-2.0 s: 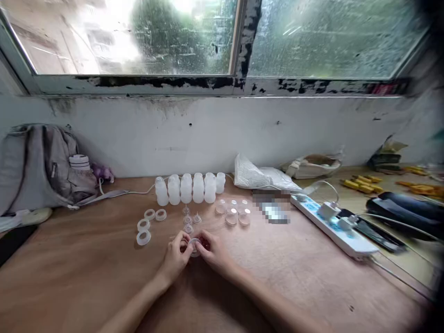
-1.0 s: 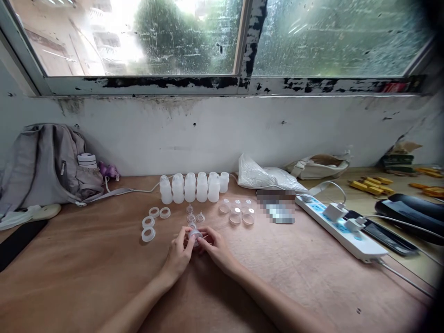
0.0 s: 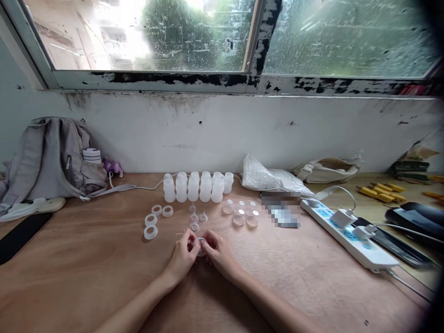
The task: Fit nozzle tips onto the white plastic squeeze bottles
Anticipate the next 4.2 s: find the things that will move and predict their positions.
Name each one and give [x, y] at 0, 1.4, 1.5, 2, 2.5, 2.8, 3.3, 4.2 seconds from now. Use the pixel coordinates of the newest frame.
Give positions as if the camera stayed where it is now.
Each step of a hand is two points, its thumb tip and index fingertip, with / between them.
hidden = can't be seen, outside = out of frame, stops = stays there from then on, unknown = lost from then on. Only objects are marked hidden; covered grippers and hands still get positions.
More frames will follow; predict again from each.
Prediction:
white collar ring with clear nozzle: [201, 246] [200, 236] [200, 236] [200, 237] [199, 238] [200, 237] [200, 242] [199, 237]
left hand: [200, 239]/[197, 245] [202, 241]/[201, 234] [202, 241]/[200, 233] [201, 241]/[200, 234] [202, 241]/[200, 234] [201, 241]/[201, 234] [201, 237]/[200, 241] [199, 239]/[201, 234]
right hand: [200, 240]/[204, 247] [203, 239]/[200, 236] [203, 238]/[201, 235] [203, 239]/[201, 237] [204, 240]/[201, 238] [203, 240]/[201, 237] [203, 237]/[203, 242] [203, 241]/[200, 234]

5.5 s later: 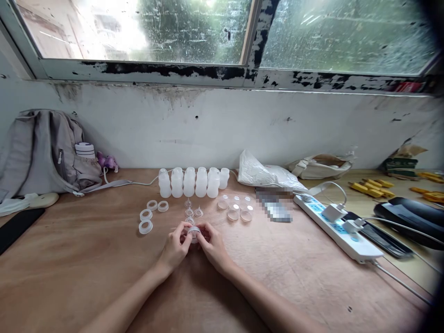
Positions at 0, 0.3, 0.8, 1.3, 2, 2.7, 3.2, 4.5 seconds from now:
white collar ring with clear nozzle: [194, 233] [194, 233] [193, 233] [194, 234] [194, 239] [186, 236] [191, 238] [179, 226]
left hand: [193, 233]/[194, 231] [194, 236]/[195, 232] [190, 236]/[194, 231] [191, 236]/[194, 231] [193, 236]/[194, 234] [188, 236]/[189, 231] [193, 236]/[195, 233] [182, 226]/[183, 224]
right hand: [197, 232]/[194, 232] [198, 237]/[195, 235] [197, 237]/[195, 234] [197, 237]/[196, 235] [196, 235]/[198, 238] [201, 225]/[195, 224] [198, 228]/[199, 234] [228, 175]/[229, 176]

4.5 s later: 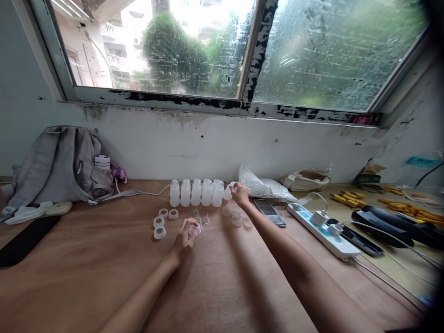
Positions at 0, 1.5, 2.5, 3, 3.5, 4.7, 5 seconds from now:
white collar ring with clear nozzle: [195, 229] [204, 230] [203, 232] [202, 230] [204, 229] [198, 236] [199, 237]
white plastic squeeze bottle: [228, 192] [218, 233] [220, 240] [218, 235] [220, 238] [215, 244] [219, 250]
left hand: [198, 229]/[199, 228] [202, 227]/[201, 226] [201, 225]/[199, 222] [199, 225]/[198, 223] [206, 230]/[201, 223] [205, 231]/[209, 233] [210, 237]/[209, 238]
right hand: [232, 186]/[233, 187] [222, 242]/[214, 224] [221, 231]/[215, 238] [218, 240]/[216, 233] [219, 235]/[216, 232] [213, 258]/[210, 238] [215, 262]/[210, 250]

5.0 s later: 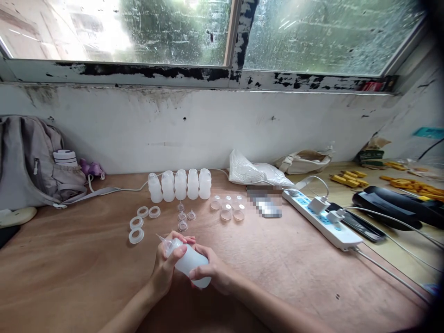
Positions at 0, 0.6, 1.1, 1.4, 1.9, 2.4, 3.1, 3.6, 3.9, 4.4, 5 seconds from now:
white collar ring with clear nozzle: [171, 246] [165, 253] [179, 226] [180, 223] [189, 223] [201, 238] [201, 236] [199, 244] [205, 251] [208, 261] [211, 266]
white plastic squeeze bottle: [191, 265] [189, 276] [190, 245] [184, 248] [181, 248] [184, 249] [182, 247] [180, 249] [184, 256] [187, 263] [190, 267]
clear dome cap: [239, 213] [239, 213] [239, 213] [239, 213] [239, 212] [215, 226] [209, 235] [206, 242] [214, 250] [219, 260] [220, 265]
left hand: [185, 245]/[184, 245] [183, 261]/[183, 256] [190, 239]/[194, 235] [182, 235]/[190, 235] [182, 232]/[188, 232] [185, 233]/[187, 235] [181, 230]/[181, 239] [177, 229]/[178, 243] [180, 233]/[183, 249] [182, 237]/[184, 255] [184, 242]/[185, 260]
right hand: [190, 276]/[187, 258] [195, 279]/[177, 276] [192, 246]/[187, 241] [223, 212]/[222, 208] [238, 209]/[239, 203] [218, 218]/[217, 222] [207, 230]/[208, 232] [205, 232]/[206, 239] [211, 223]/[204, 240] [210, 226]/[204, 248] [208, 235]/[206, 255]

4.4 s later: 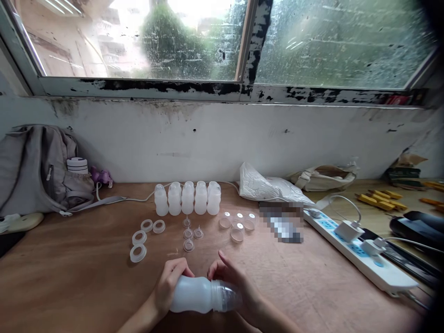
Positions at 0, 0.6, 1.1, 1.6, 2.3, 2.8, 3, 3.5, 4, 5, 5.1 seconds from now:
white collar ring with clear nozzle: [218, 295] [222, 301] [221, 298] [213, 266] [209, 258] [239, 183] [230, 184] [226, 182] stops
white plastic squeeze bottle: [193, 295] [196, 301] [198, 298] [193, 274] [190, 265] [233, 193] [227, 194] stops
clear dome cap: [232, 297] [233, 302] [231, 298] [222, 265] [218, 259] [243, 178] [231, 180] [227, 178] stops
white collar ring: [159, 226] [159, 226] [159, 226] [159, 226] [159, 226] [159, 226] [159, 226] [159, 226] [159, 226] [176, 246] [175, 247]
clear nozzle tip: [198, 232] [198, 232] [198, 232] [198, 232] [198, 232] [198, 232] [198, 232] [198, 232] [198, 232] [207, 234] [210, 244]
left hand: [187, 260]/[189, 283] [190, 266]/[190, 290] [193, 266]/[193, 285] [184, 252]/[185, 266] [182, 252]/[183, 255] [181, 247]/[180, 246] [181, 246]/[180, 245] [181, 243]/[180, 244] [180, 248]/[181, 250] [175, 251]/[178, 237] [176, 253]/[179, 238]
right hand: [221, 249]/[214, 277] [218, 260]/[215, 285] [213, 263]/[216, 282] [228, 241]/[220, 254] [216, 254]/[213, 251] [240, 180]/[244, 173] [229, 182]/[230, 177] [228, 182]/[227, 176] [227, 183]/[229, 173] [206, 237]/[207, 232] [210, 243]/[211, 237]

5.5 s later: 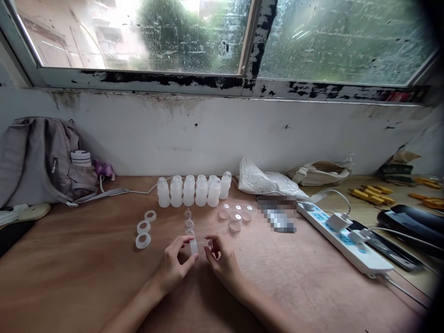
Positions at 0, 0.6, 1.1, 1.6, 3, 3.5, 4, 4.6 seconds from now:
white collar ring: [194, 247] [197, 253] [202, 253] [198, 255] [197, 262] [198, 256] [196, 262] [192, 261]
clear nozzle tip: [209, 245] [203, 252] [202, 252] [198, 255] [197, 262] [198, 257] [196, 261] [196, 255]
left hand: [195, 254]/[196, 240] [198, 260]/[199, 246] [200, 260]/[200, 247] [198, 258]/[199, 249] [197, 256]/[195, 260] [195, 257]/[198, 252] [194, 259]/[196, 258] [193, 254]/[190, 258]
right hand: [208, 247]/[205, 241] [206, 259]/[203, 243] [203, 248]/[199, 251] [200, 256]/[198, 251] [197, 255]/[197, 262] [203, 257]/[199, 256] [201, 258]/[199, 262] [201, 247]/[198, 243]

